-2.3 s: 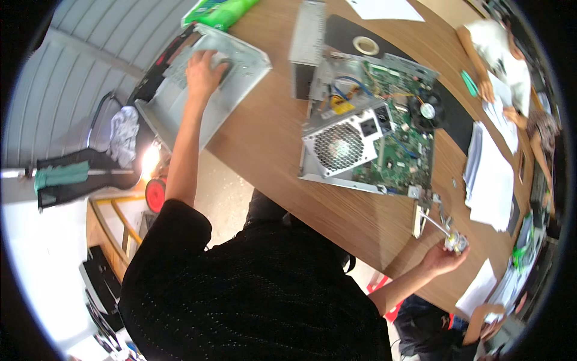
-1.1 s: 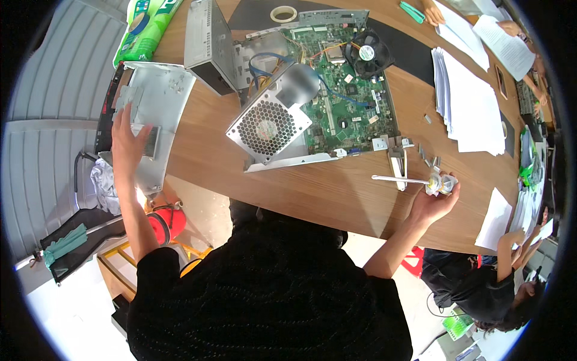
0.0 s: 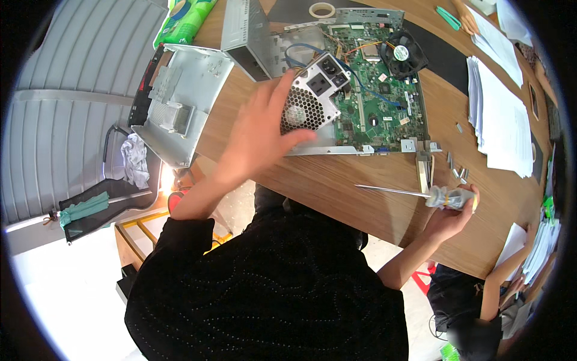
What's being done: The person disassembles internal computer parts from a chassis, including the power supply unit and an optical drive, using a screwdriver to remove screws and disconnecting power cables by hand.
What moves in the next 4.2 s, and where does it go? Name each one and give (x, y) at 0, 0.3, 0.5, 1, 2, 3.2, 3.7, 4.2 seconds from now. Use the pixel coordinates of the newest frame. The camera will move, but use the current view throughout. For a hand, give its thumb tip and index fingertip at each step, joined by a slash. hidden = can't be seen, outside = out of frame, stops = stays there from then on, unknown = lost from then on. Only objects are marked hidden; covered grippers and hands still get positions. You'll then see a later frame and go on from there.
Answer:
grey power supply unit: (312, 95) (309, 99) (310, 103) (315, 101) (335, 118) (311, 105) stops
screwdriver with plastic-wrapped handle: (435, 197) (383, 183) (371, 183) (367, 175) stops
left hand: (307, 131)/(288, 72) (279, 115)/(275, 85) (279, 125)/(280, 94) (288, 134)/(280, 93) (310, 168)/(285, 99) (302, 140)/(277, 70) stops
right hand: (473, 200)/(472, 185) (422, 186)/(429, 174) (399, 185)/(411, 179) (337, 115)/(356, 107) (347, 160)/(362, 148) (362, 115)/(347, 95) (365, 112)/(351, 95) (369, 103)/(355, 89)

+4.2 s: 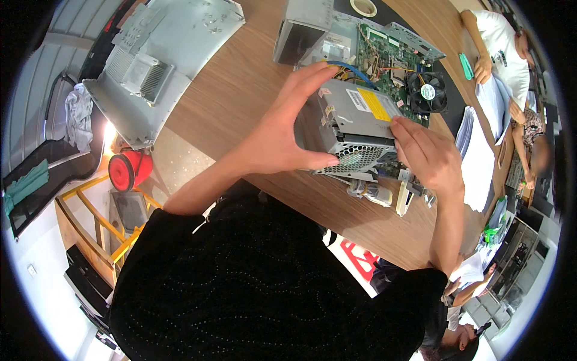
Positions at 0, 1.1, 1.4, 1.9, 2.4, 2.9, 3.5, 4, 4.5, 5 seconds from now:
grey power supply unit: (353, 124) (362, 130) (349, 127) (337, 120) (322, 108) (320, 100) (416, 95) (436, 112) (457, 113) (419, 112)
left hand: (332, 162)/(335, 73) (328, 140)/(316, 67) (313, 123)/(302, 63) (293, 138)/(276, 52) (270, 119)/(258, 59) (254, 91)/(268, 85) (396, 108)/(390, 45) (417, 141)/(436, 71) (434, 134)/(473, 79) (400, 162)/(437, 168)
right hand: (400, 138)/(397, 124) (408, 131)/(416, 114) (378, 149)/(388, 119) (334, 174)/(385, 126) (315, 157)/(364, 106) (340, 134)/(373, 95) (449, 91)/(434, 81) (454, 106)/(440, 92) (460, 121)/(445, 111) (455, 133)/(441, 116)

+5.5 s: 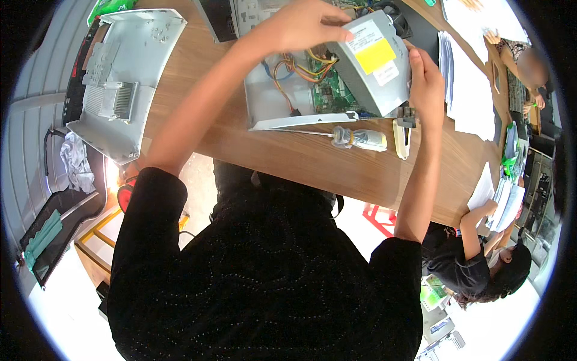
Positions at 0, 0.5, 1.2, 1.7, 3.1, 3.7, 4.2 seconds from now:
grey power supply unit: (373, 63) (380, 55) (381, 49) (368, 47) (374, 69) (369, 68) (367, 65)
left hand: (349, 38)/(349, 22) (341, 20)/(346, 18) (332, 8)/(329, 17) (321, 8)/(316, 13) (323, 52)/(331, 45) (329, 38)/(332, 36) (337, 65)/(318, 55)
right hand: (413, 50)/(408, 49) (410, 31)/(406, 42) (420, 14)/(416, 33) (422, 37)/(412, 40) (399, 83)/(417, 70) (396, 74)/(411, 65) (398, 65)/(405, 68)

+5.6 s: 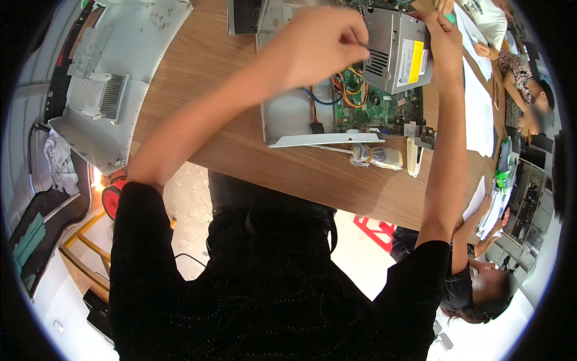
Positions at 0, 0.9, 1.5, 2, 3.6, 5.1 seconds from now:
grey power supply unit: (397, 51) (391, 50) (388, 54) (382, 53) (388, 57) (410, 70)
left hand: (360, 53)/(358, 43) (371, 79)/(375, 72) (356, 78)/(361, 67) (355, 75)/(364, 68) (371, 54)/outside (397, 81)/(413, 49)
right hand: (422, 14)/(411, 15) (420, 12)/(414, 22) (420, 10)/(417, 23) (418, 8)/(416, 22) (422, 15)/(413, 20) (403, 90)/(436, 57)

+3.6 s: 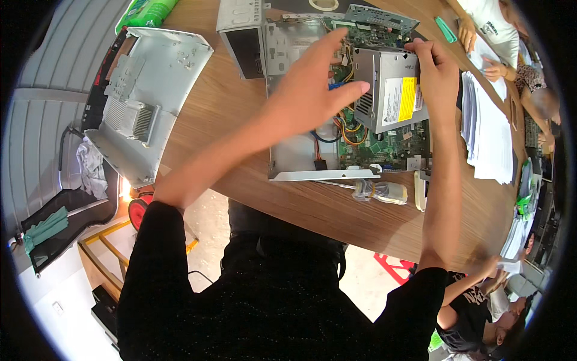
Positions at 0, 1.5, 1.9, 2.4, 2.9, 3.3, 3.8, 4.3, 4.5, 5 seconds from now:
grey power supply unit: (389, 90) (401, 102) (406, 98) (384, 107) (390, 84) (390, 81) (380, 67) (378, 61) (378, 60) (379, 65)
left hand: (363, 90)/(344, 35) (389, 115)/(402, 80) (388, 115)/(397, 81) (401, 88)/(390, 69) (355, 12)/(367, 37) (336, 22)/(353, 39) (324, 31)/(341, 39) (346, 82)/(346, 31) (343, 86)/(338, 37) (359, 87)/(351, 29)
right hand: (416, 41)/(410, 48) (396, 123)/(426, 84) (400, 128)/(431, 94) (396, 87)/(414, 55) (409, 80)/(429, 48) (408, 87)/(426, 55) (408, 54)/(427, 42) (403, 42)/(412, 26) (433, 58)/(425, 50) (417, 93)/(406, 82)

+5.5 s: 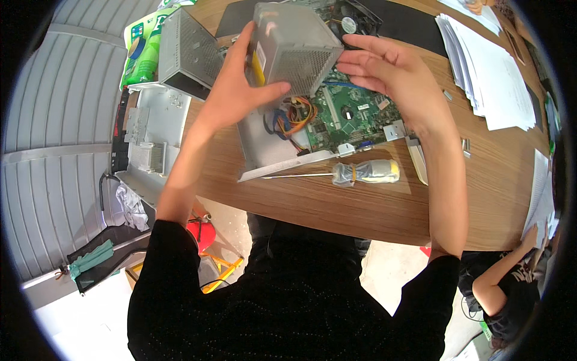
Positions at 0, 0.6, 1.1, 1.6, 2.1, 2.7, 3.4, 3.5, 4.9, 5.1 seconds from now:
grey power supply unit: (294, 50) (279, 107) (279, 116) (272, 105) (278, 109) (291, 103) (292, 110) (287, 112) (290, 85) (283, 84)
left hand: (287, 87)/(251, 28) (271, 142)/(240, 72) (291, 160)/(256, 86) (294, 165)/(249, 88) (293, 149)/(238, 76) (295, 143)/(246, 88) (279, 134)/(245, 84) (280, 134)/(240, 86) (265, 111)/(236, 71) (276, 120)/(236, 56)
right hand: (362, 58)/(345, 44) (317, 103)/(314, 86) (292, 125)/(269, 104) (300, 133)/(284, 109) (260, 87)/(272, 66) (285, 61)/(296, 55) (277, 52)/(288, 62) (283, 53)/(285, 56) (277, 20)/(268, 37) (268, 13)/(260, 33)

